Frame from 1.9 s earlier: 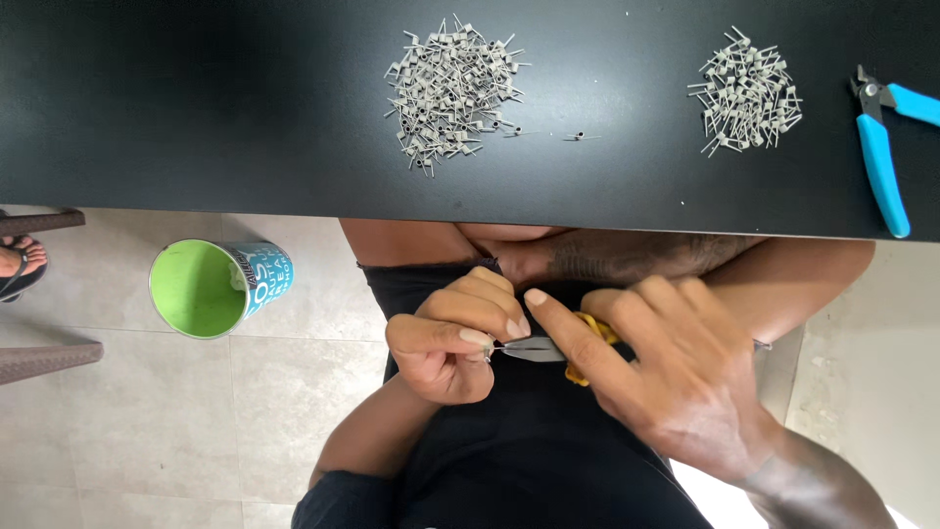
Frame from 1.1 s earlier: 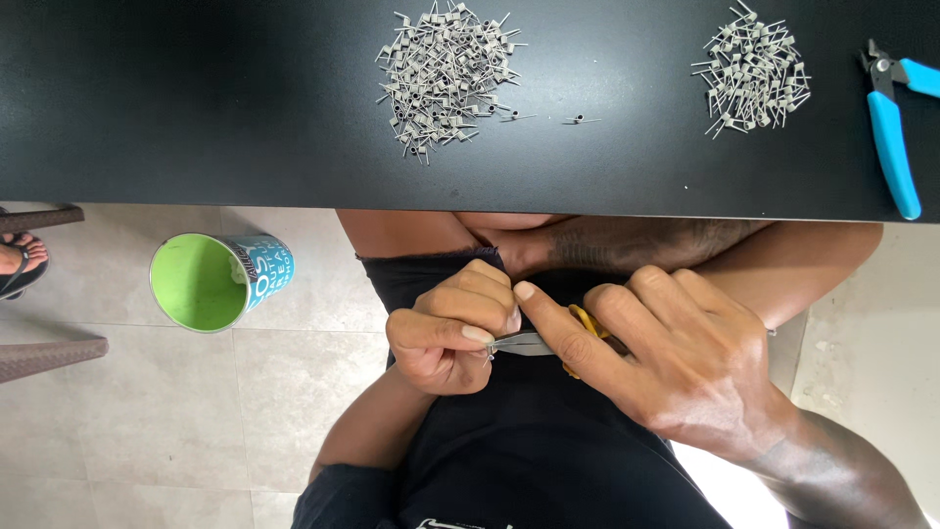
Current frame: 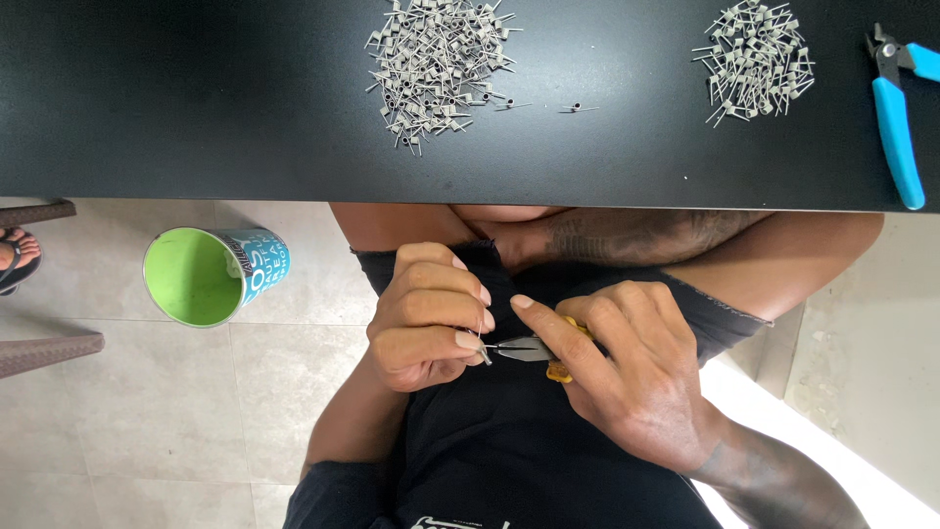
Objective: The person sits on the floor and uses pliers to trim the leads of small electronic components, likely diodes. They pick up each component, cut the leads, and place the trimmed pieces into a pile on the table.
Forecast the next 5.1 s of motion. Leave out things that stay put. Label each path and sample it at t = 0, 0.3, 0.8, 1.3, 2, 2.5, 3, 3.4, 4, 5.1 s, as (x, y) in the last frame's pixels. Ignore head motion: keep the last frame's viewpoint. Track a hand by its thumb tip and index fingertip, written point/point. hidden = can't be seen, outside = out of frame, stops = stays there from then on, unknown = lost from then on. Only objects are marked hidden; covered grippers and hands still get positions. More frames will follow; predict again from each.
yellow and black pliers: (549, 350) (547, 353) (544, 377) (544, 388) (563, 333) (552, 319) (552, 324) (550, 323) (722, 285) (580, 133)
yellow-handled metal rod tool: (482, 354) (479, 353) (462, 389) (476, 408) (493, 288) (481, 305) (481, 297) (477, 298) (586, 238) (497, 311)
small wire coil with leads: (483, 351) (480, 353) (464, 386) (477, 405) (514, 281) (522, 276) (518, 279) (511, 280) (583, 242) hidden
left hand: (471, 349)/(474, 346) (472, 349)/(477, 343) (461, 373)/(458, 382) (465, 391)/(472, 393) (515, 265)/(503, 295) (514, 269)/(507, 288) (505, 273)/(495, 296) (493, 275)/(486, 298) (580, 226)/(559, 250) (550, 309)/(545, 329)
right hand: (569, 320)/(525, 300) (568, 318)/(518, 300) (546, 369)/(513, 320) (559, 331)/(529, 335) (538, 344)/(521, 304) (523, 329)/(517, 300) (522, 327)/(515, 302) (522, 326)/(513, 296) (667, 295)/(661, 245) (556, 118)/(585, 120)

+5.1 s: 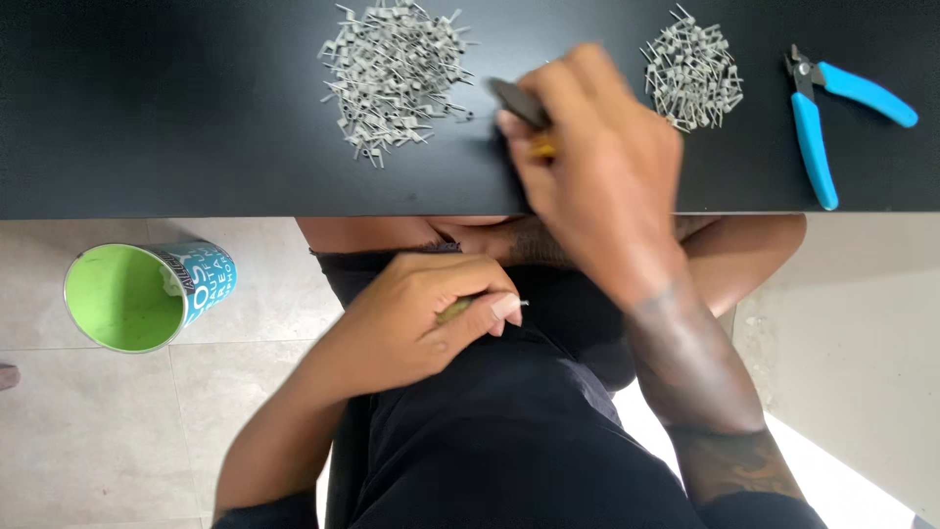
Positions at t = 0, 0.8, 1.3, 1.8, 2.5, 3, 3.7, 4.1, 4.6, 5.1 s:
yellow and black pliers: (535, 129) (651, 283) (546, 294) (540, 299) (546, 323) (590, 410) (643, 299) (553, 319) (567, 309) (581, 307)
yellow-handled metal rod tool: (461, 309) (493, 299) (441, 285) (441, 288) (435, 298) (510, 465) (505, 336) (503, 273) (506, 272) (486, 323)
small wire coil with leads: hidden (564, 264) (489, 249) (494, 252) (497, 280) (511, 467) (507, 336) (505, 277) (506, 275) (516, 284)
left hand: (514, 304)/(509, 325) (549, 309)/(563, 249) (485, 271)/(482, 255) (487, 276)/(488, 258) (484, 277)/(485, 298) (517, 459)/(532, 493) (531, 328)/(546, 366) (496, 279)/(511, 296) (487, 269)/(498, 310) (513, 267)/(512, 335)
right hand: (511, 114)/(539, 116) (561, 272)/(581, 260) (520, 297)/(512, 261) (508, 301)/(502, 273) (514, 316)/(508, 291) (608, 414)/(549, 372) (581, 321)/(562, 306) (526, 312)/(512, 285) (540, 295)/(529, 275) (558, 302)/(536, 288)

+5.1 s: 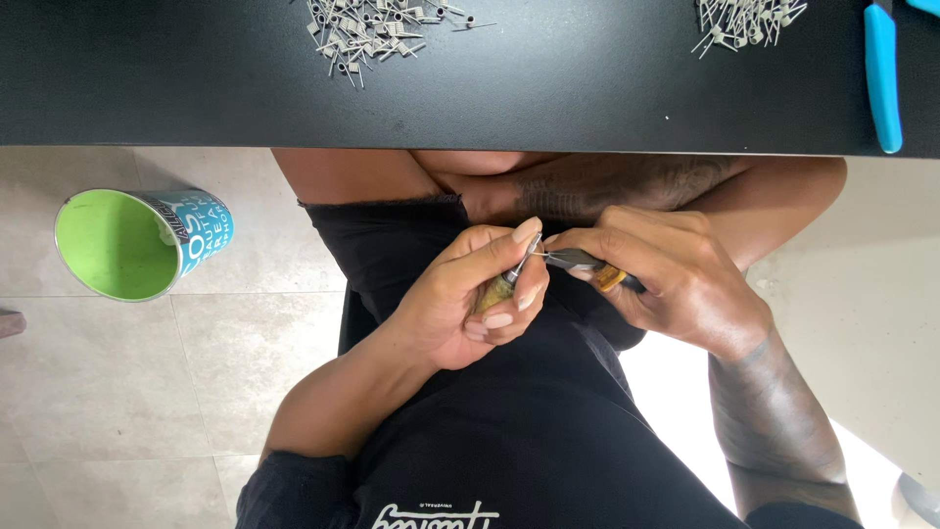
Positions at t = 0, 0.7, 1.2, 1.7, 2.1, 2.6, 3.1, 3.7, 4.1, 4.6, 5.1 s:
yellow and black pliers: (602, 273) (596, 250) (577, 278) (525, 304) (529, 303) (534, 302) (535, 306) (561, 316) (534, 322) (525, 333) (526, 354)
yellow-handled metal rod tool: (498, 289) (508, 268) (495, 265) (432, 293) (451, 314) (452, 313) (460, 319) (467, 327) (459, 327) (447, 334) (434, 377)
small wire coil with leads: (532, 247) (519, 211) (497, 265) (436, 291) (453, 314) (454, 313) (462, 318) (467, 323) (460, 323) (449, 331) (436, 371)
left hand: (529, 228)/(526, 303) (507, 235)/(517, 217) (489, 255)/(481, 250) (428, 287)/(421, 277) (442, 304)/(438, 298) (449, 307)/(446, 303) (455, 309)/(443, 304) (461, 325)/(460, 317) (441, 321)/(449, 316) (453, 312)/(443, 321) (426, 348)/(425, 355)
right hand: (578, 268)/(553, 252) (603, 220)/(564, 216) (640, 227)/(556, 227) (558, 266)/(500, 238) (526, 277)/(503, 237) (534, 267)/(504, 238) (534, 274)/(502, 240) (585, 282)/(535, 250) (554, 290)/(501, 262) (543, 279)/(501, 268) (530, 342)/(492, 289)

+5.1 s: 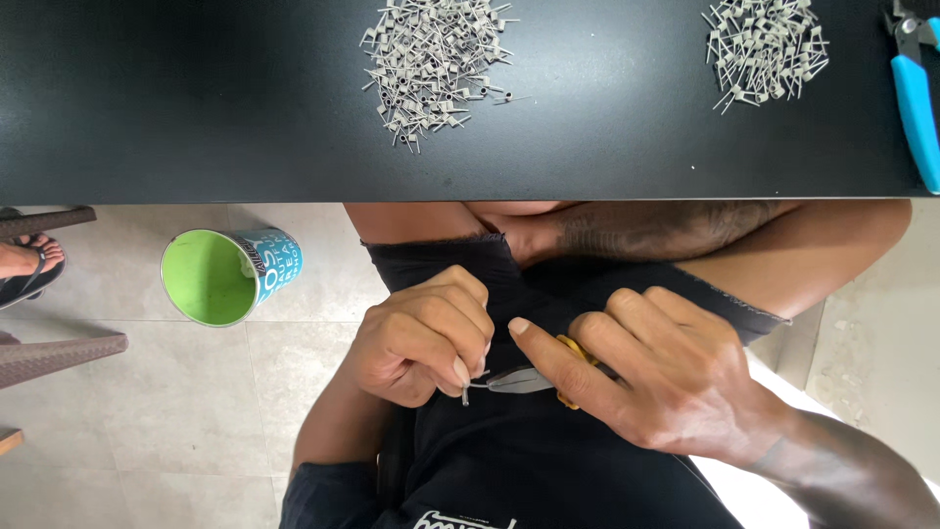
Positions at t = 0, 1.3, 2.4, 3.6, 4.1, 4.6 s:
yellow and black pliers: (549, 378) (568, 322) (561, 321) (871, 264) (633, 160) (676, 150)
yellow-handled metal rod tool: (466, 394) (502, 288) (491, 295) (578, 156) (603, 288) (543, 277)
small wire coil with leads: (467, 388) (534, 274) (523, 279) (632, 159) hidden hidden
small wire coil with leads: (508, 97) (508, 97) (508, 97) (508, 97) (508, 97) (579, 135)
left hand: (459, 368)/(458, 375) (524, 266)/(519, 289) (518, 272)/(499, 295) (553, 148)/(529, 168) (596, 279)/(579, 274) (607, 296)/(598, 282)
right hand: (553, 366)/(519, 318) (544, 330)/(537, 295) (531, 327)/(525, 298) (798, 261)/(814, 216) (630, 87)/(625, 74) (574, 139)/(596, 145)

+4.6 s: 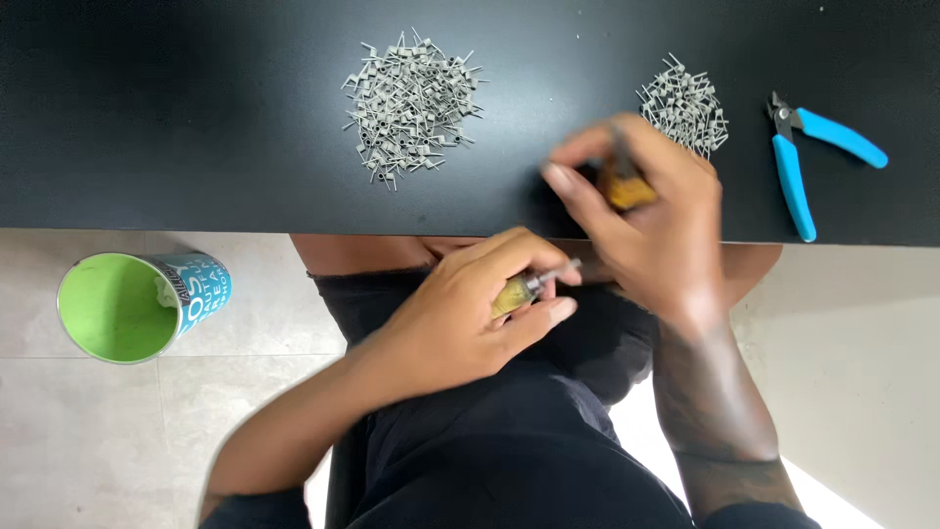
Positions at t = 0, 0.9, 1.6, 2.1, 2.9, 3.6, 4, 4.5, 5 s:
yellow and black pliers: (629, 184) (602, 307) (546, 317) (549, 318) (562, 321) (555, 318) (554, 334) (579, 365) (572, 406)
yellow-handled metal rod tool: (514, 294) (469, 298) (456, 301) (463, 293) (500, 296) (456, 309) (449, 315) (476, 382) (508, 458)
small wire coil with leads: (546, 166) (515, 264) (502, 269) (505, 264) (513, 289) (509, 279) (502, 292) (506, 365) (511, 455)
left hand: (574, 311)/(564, 299) (511, 291)/(515, 262) (500, 292)/(500, 263) (490, 281)/(496, 268) (492, 293)/(499, 301) (499, 284)/(503, 284) (494, 290)/(499, 325) (510, 313)/(506, 330) (516, 443)/(489, 495)
right hand: (542, 169)/(561, 176) (585, 310)/(601, 286) (514, 321)/(504, 298) (516, 320)/(507, 303) (529, 320)/(519, 305) (520, 322)/(509, 303) (523, 331)/(518, 309) (560, 334)/(546, 322) (576, 377)/(533, 376)

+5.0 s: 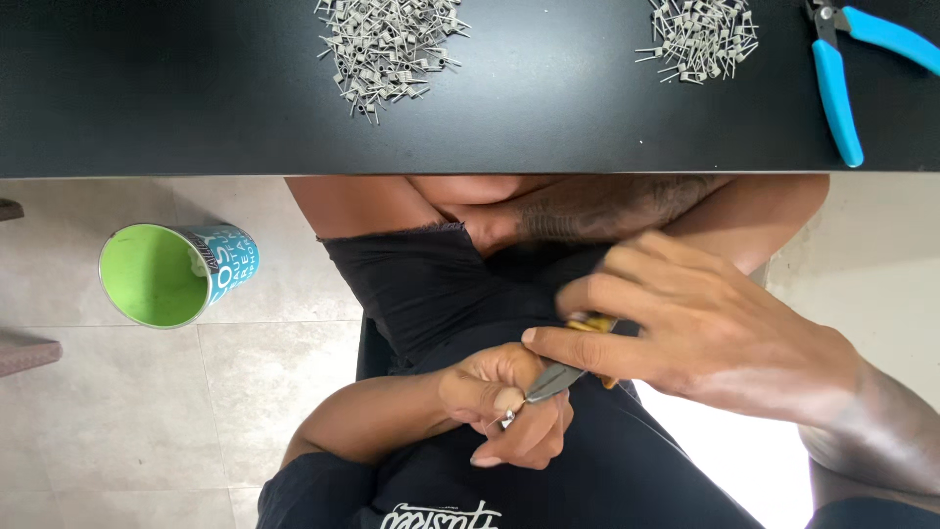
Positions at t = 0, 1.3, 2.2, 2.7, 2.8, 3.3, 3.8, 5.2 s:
yellow and black pliers: (579, 364) (580, 290) (582, 285) (586, 263) (584, 264) (549, 304) (523, 319) (517, 317)
yellow-handled metal rod tool: (507, 419) (512, 249) (505, 270) (505, 255) (507, 247) (463, 297) (424, 323) (444, 335)
small wire coil with leads: (510, 416) (516, 252) (515, 253) (513, 228) (510, 230) (464, 297) (427, 321) (445, 331)
left hand: (514, 404)/(488, 457) (498, 250)/(508, 288) (502, 245)/(516, 283) (504, 249)/(511, 231) (507, 244)/(509, 226) (461, 291)/(457, 283) (424, 315)/(403, 307) (438, 320)/(434, 319)
right hand: (584, 334)/(535, 333) (550, 276)/(543, 256) (561, 274)/(538, 262) (581, 245)/(554, 234) (586, 239)/(556, 232) (578, 264)/(526, 253) (547, 279)/(489, 261) (511, 302)/(486, 260)

